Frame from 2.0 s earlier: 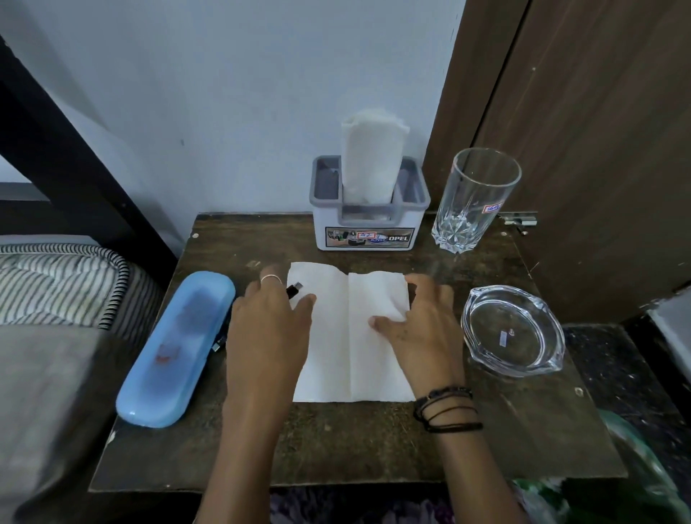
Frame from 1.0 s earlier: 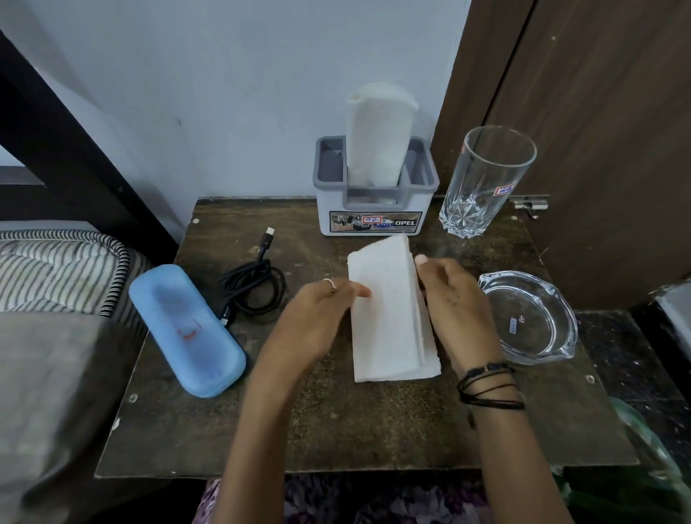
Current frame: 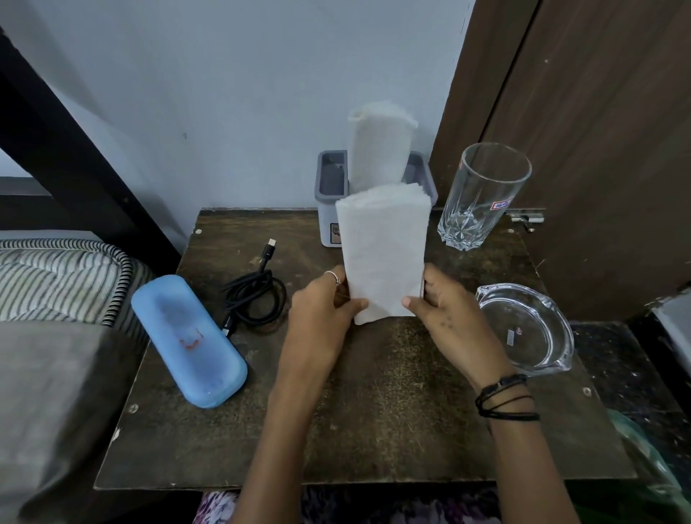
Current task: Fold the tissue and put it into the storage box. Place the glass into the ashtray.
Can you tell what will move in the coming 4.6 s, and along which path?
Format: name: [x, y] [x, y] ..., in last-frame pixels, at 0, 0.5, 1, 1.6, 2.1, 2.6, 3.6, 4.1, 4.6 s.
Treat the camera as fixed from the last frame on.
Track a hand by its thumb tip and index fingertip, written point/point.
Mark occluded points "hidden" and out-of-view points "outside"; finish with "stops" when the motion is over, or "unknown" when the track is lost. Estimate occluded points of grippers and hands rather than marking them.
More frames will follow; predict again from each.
white paper tissue: [383, 253] [399, 114] [383, 144] [374, 169] [378, 170] stops
clear drinking glass: [480, 198] [480, 198] [480, 198] [480, 198] [480, 198] [490, 194] [609, 228] [585, 286] [566, 302]
left hand: [362, 297]/[364, 268] [351, 178]/[350, 145] [361, 185]/[353, 176] [359, 182]/[345, 189] [361, 169]/[334, 149] [471, 210]/[462, 185] [548, 250]/[548, 184] [539, 309]/[539, 247] [525, 323]/[539, 273]
right hand: [401, 295]/[391, 268] [395, 177]/[406, 158] [398, 196]/[405, 166] [389, 189]/[392, 190] [392, 179]/[404, 165] [499, 198]/[517, 180] [555, 260]/[616, 211] [541, 317]/[597, 265] [519, 333]/[579, 283]

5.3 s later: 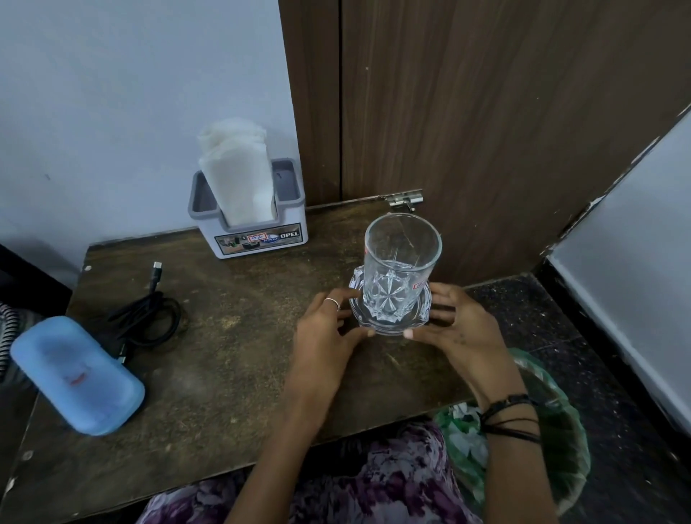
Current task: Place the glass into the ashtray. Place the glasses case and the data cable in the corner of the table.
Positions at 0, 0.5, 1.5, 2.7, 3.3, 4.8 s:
clear drinking glass: [397, 269] [362, 222] [347, 184] stops
clear glass ashtray: [390, 301] [360, 253] [345, 218] stops
left hand: [374, 333]/[364, 295] [345, 282]/[338, 260] [334, 261]/[330, 220] [249, 263]/[214, 233] [215, 253]/[204, 240] [109, 282]/[127, 256]
right hand: [399, 338]/[419, 284] [370, 276]/[393, 239] [363, 225]/[381, 208] [305, 242]/[306, 222] [279, 241]/[273, 233] [127, 313]/[125, 296]

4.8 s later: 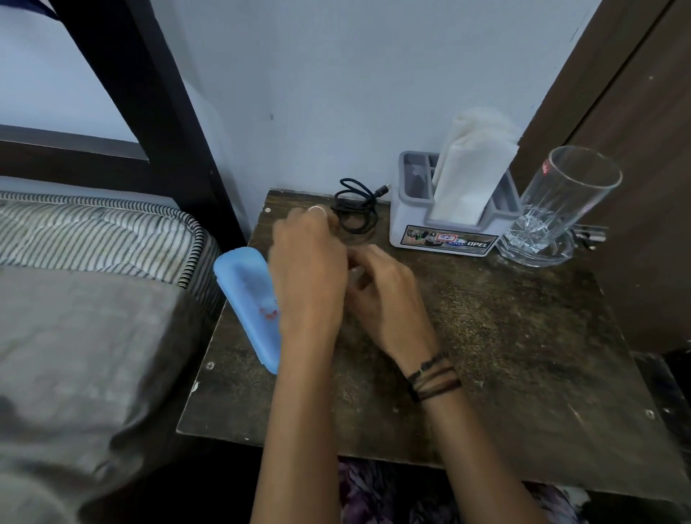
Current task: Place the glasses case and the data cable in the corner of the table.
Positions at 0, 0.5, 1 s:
blue glasses case: [256, 308] [288, 242] [291, 211]
left hand: [315, 233]/[329, 212] [271, 252]/[279, 223] [258, 224]/[269, 205]
right hand: [341, 271]/[325, 251] [280, 296]/[282, 282] [276, 233]/[299, 211]

